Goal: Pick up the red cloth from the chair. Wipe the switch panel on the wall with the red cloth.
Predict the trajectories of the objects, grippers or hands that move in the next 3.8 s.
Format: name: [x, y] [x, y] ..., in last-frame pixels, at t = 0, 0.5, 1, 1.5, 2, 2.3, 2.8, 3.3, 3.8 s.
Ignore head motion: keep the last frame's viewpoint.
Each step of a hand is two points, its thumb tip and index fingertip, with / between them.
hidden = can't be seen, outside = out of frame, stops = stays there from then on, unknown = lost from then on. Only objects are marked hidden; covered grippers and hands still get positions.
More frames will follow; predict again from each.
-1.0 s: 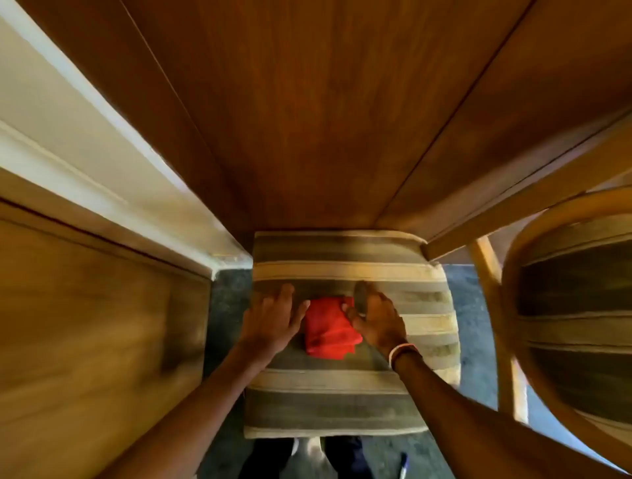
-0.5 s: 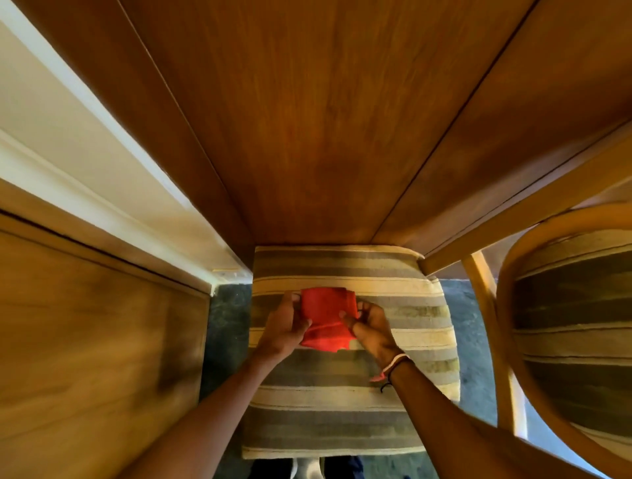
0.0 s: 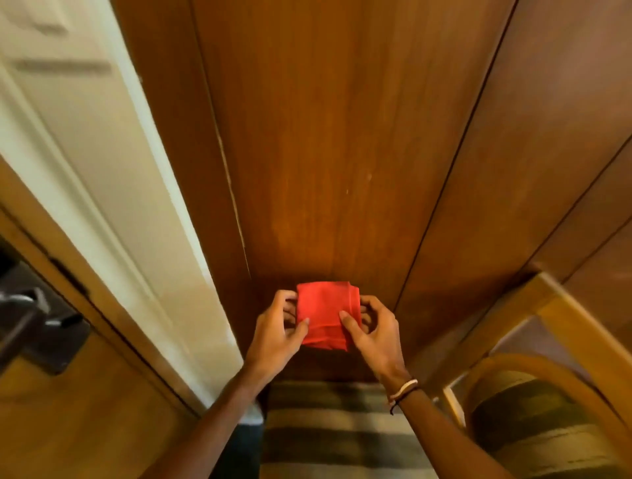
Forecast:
red cloth: [327, 314] [238, 32] outside outside outside outside outside outside outside
left hand: [310, 318]/[302, 298] [195, 77]/[152, 15] outside outside outside outside outside outside outside
right hand: [340, 313]/[348, 303] [286, 67]/[304, 43] outside outside outside outside outside outside outside

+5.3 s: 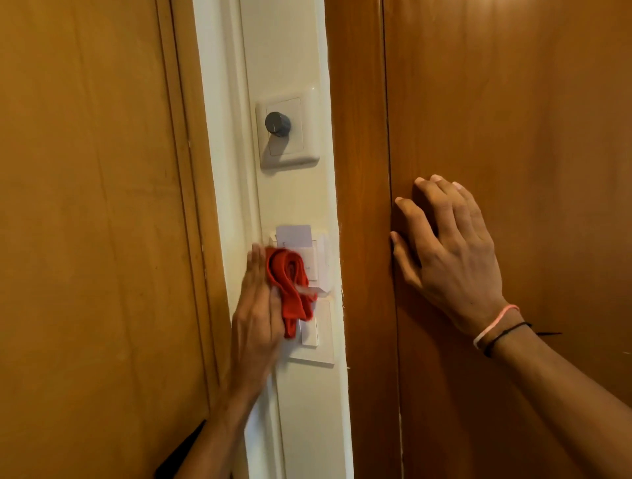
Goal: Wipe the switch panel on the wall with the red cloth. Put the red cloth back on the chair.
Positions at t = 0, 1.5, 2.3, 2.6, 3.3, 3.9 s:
red cloth: [290, 288] [331, 281] [336, 324] [429, 330] outside outside
left hand: [281, 283]/[260, 251] [340, 278]/[318, 246] [314, 306]/[289, 271] [398, 307]/[377, 266] outside outside
right hand: [399, 230]/[412, 193] [404, 229]/[414, 194] [402, 265]/[407, 232] [450, 321]/[446, 273] outside outside

